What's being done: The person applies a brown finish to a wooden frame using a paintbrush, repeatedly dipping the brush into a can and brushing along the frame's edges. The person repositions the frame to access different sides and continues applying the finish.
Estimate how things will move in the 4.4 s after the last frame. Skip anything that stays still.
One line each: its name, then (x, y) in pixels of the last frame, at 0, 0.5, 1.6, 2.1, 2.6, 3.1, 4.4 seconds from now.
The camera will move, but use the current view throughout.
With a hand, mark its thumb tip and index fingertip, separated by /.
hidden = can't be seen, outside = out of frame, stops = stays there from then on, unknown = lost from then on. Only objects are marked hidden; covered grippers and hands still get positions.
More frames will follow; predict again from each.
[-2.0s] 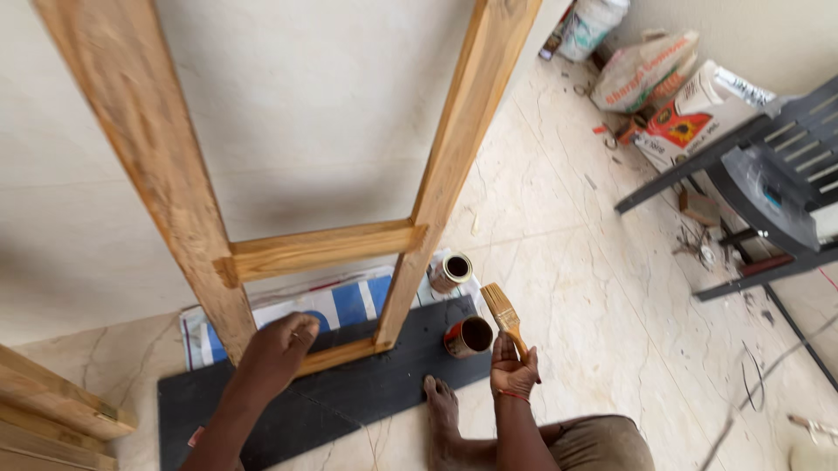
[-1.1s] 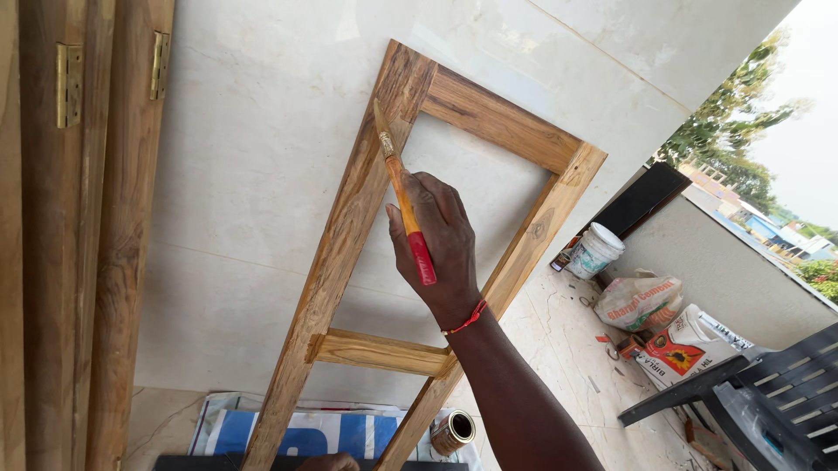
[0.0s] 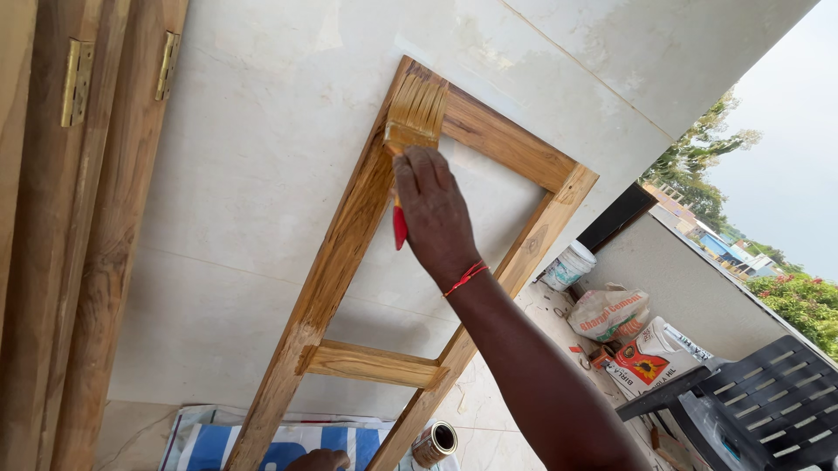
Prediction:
paintbrush with red-tipped wooden handle: (407, 149) (389, 164) (351, 252) (452, 117) (310, 366) (334, 328) (388, 211)
right hand: (397, 185)/(397, 153) (383, 195)/(383, 159) (341, 278)/(342, 250) (448, 120)/(457, 109) (310, 399)/(305, 374) (338, 349)/(338, 335) (384, 238)/(390, 217)

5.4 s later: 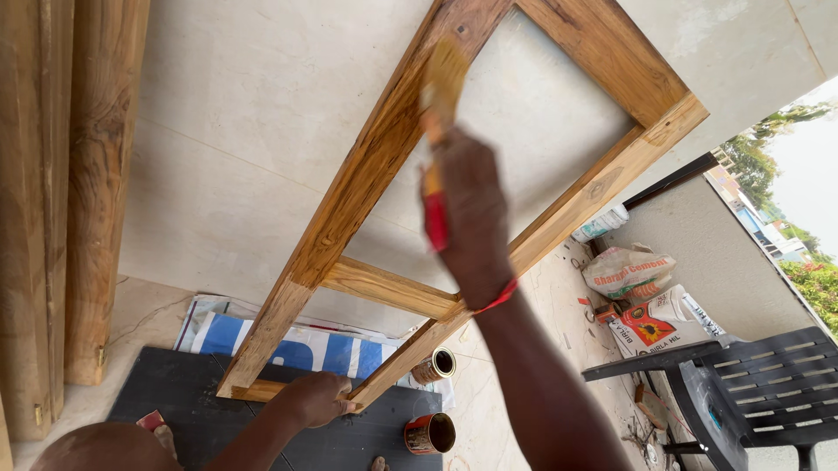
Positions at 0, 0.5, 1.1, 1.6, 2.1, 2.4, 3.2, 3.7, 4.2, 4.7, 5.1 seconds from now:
paintbrush with red-tipped wooden handle: (436, 133) (476, 389) (456, 424) (455, 424) (461, 442) (475, 452) (448, 362) (292, 365) (327, 304) (257, 395) (327, 333)
left hand: (352, 411)/(343, 395) (352, 411)/(347, 381) (352, 421)/(342, 405) (347, 429)/(337, 411) (349, 428)/(339, 412) (355, 429)/(344, 413) (278, 301)/(281, 287) (240, 290)/(246, 279) (239, 287)/(247, 275) stops
right hand: (421, 169)/(434, 136) (478, 391)/(481, 384) (459, 414)/(463, 424) (457, 419)/(458, 425) (476, 438)/(470, 443) (498, 461)/(479, 452) (480, 387)/(463, 364) (284, 390)/(284, 377) (322, 327)/(322, 316) (255, 429)/(246, 412) (314, 363)/(313, 357)

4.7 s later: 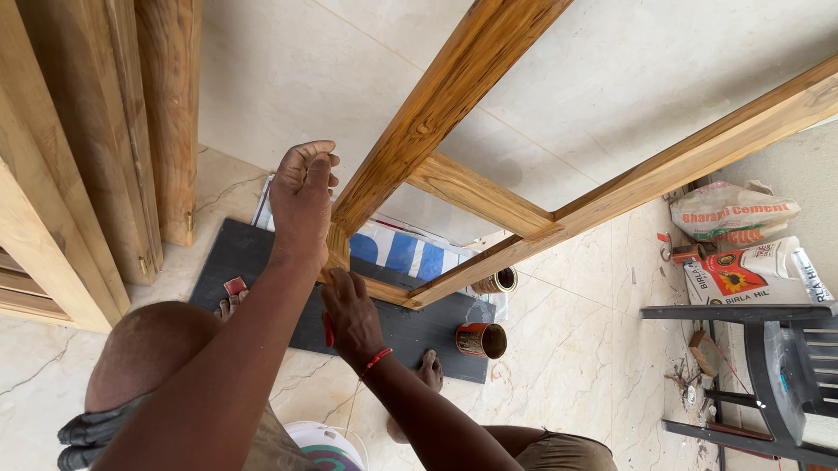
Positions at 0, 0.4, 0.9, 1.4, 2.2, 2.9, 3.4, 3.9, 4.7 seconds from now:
paintbrush with red-tipped wooden handle: (334, 272) (411, 221) (305, 333) (335, 266) hidden hidden (328, 343) (335, 332) (323, 331)
left hand: (327, 159)/(338, 148) (327, 157)/(339, 147) (322, 158)/(334, 149) (319, 157)/(335, 152) (339, 160)/(353, 157) (339, 161)/(353, 158) (341, 165)/(355, 161) (341, 165)/(356, 162) (335, 169)/(348, 164)
right hand: (331, 301)/(324, 285) (395, 250)/(396, 243) (304, 320)/(297, 296) (324, 298)/(318, 273) (295, 298)/(311, 267) (297, 295)/(297, 278) (318, 327)/(311, 301) (332, 323)/(325, 298) (317, 322)/(306, 306)

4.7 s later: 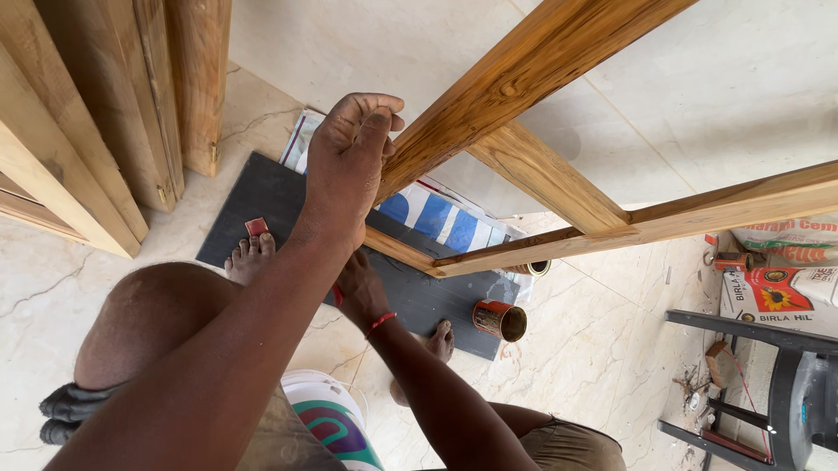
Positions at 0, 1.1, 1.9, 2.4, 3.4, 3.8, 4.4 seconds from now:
paintbrush with red-tipped wooden handle: (339, 288) hidden hidden outside (531, 337) (510, 326) (515, 344)
left hand: (386, 114)/(403, 110) (373, 107)/(388, 104) (373, 121)/(387, 117) (379, 114)/(392, 108) (449, 289)/(436, 272) (444, 286)/(431, 267) (424, 281)/(412, 264)
right hand: (334, 277)/(325, 259) (325, 268)/(322, 241) unknown

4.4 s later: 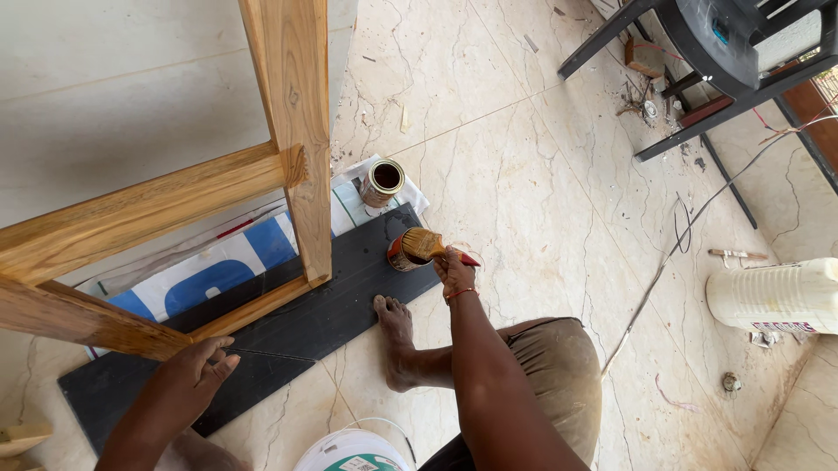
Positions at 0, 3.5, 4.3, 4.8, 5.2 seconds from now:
paintbrush with red-tipped wooden handle: (437, 250) outside (305, 130) (307, 192) (304, 228)
left hand: (239, 350)/(228, 339) (241, 393)/(231, 377) (235, 408)/(225, 389) (237, 413)/(228, 397) (238, 415)/(229, 399)
right hand: (448, 244)/(446, 248) outside (315, 152)/(324, 155) (297, 183)/(302, 187) (310, 208)/(318, 219)

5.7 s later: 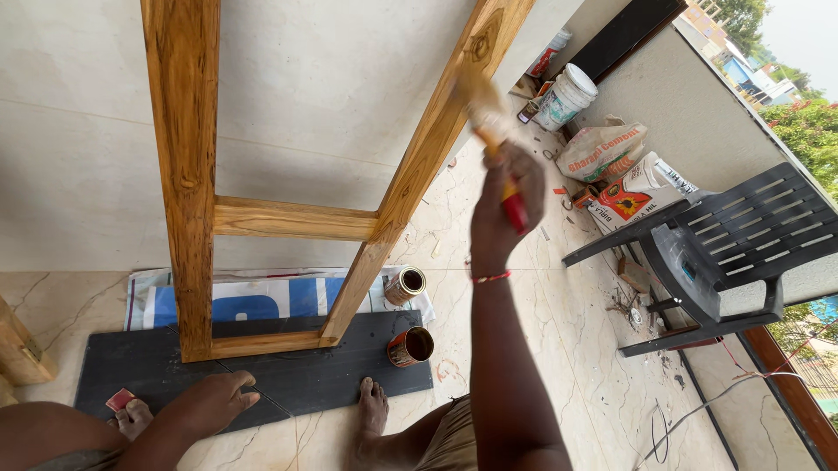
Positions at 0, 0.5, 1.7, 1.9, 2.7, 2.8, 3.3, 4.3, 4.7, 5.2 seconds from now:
paintbrush with red-tipped wooden handle: (490, 141) (379, 317) (431, 272) (444, 303) (430, 334) (434, 333) (432, 356) (422, 344) (381, 323) (351, 347)
left hand: (261, 399)/(252, 387) (262, 398)/(254, 384) (274, 399)/(266, 384) (287, 383)/(282, 367) (300, 360)/(288, 353) (300, 361)/(288, 354) (296, 364)/(286, 355) (300, 354)/(292, 344) (296, 352)/(289, 338) (295, 353)/(287, 338)
right hand: (490, 164)/(490, 173) (383, 311)/(384, 311) (438, 287)/(435, 282) (450, 307)/(453, 303) (431, 332)/(435, 332) (435, 330)/(438, 330) (449, 366)/(445, 368) (416, 366)/(420, 366) (376, 352)/(389, 320) (355, 368)/(352, 342)

